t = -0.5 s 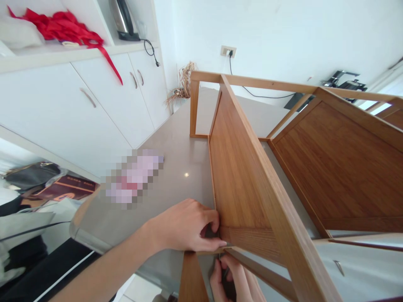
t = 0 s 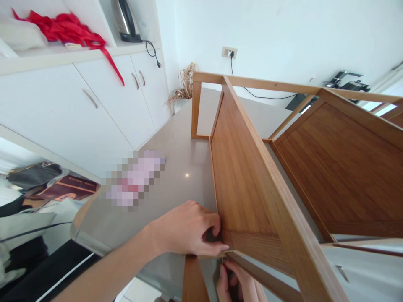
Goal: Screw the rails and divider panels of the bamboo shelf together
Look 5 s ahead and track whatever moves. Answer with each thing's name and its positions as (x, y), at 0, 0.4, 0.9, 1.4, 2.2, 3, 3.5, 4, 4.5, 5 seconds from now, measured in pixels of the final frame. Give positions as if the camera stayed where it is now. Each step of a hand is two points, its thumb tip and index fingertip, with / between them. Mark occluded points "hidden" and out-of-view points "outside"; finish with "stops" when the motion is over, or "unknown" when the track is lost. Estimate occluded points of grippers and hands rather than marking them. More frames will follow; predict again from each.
left hand: (223, 251)/(215, 244) (224, 251)/(216, 242) (197, 284)/(204, 242) (216, 274)/(219, 254) (217, 270)/(223, 238) unknown

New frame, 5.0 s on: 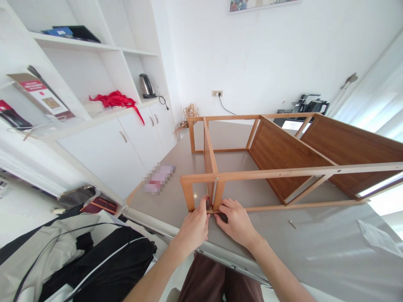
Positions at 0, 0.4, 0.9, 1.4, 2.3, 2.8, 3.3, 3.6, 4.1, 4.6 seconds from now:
right hand: (218, 213)/(218, 215) (232, 211)/(223, 206) (233, 229)/(227, 232) (220, 223)/(216, 226) (219, 222)/(215, 224) (219, 223)/(213, 223) (220, 224)/(212, 224) (219, 223)/(213, 226) (220, 225)/(213, 229) (222, 227)/(212, 223)

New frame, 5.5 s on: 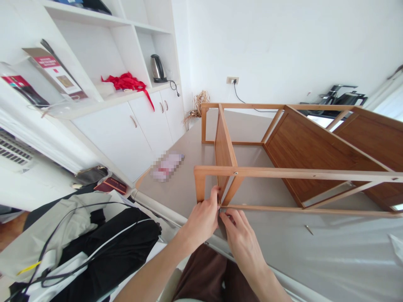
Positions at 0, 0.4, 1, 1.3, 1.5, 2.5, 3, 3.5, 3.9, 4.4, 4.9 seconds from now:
right hand: (228, 221)/(218, 218) (229, 219)/(220, 216) (228, 217)/(223, 219) (231, 221)/(225, 221) (233, 221)/(224, 219) (231, 223)/(224, 223) (231, 220)/(227, 221) (226, 216)/(222, 219) stops

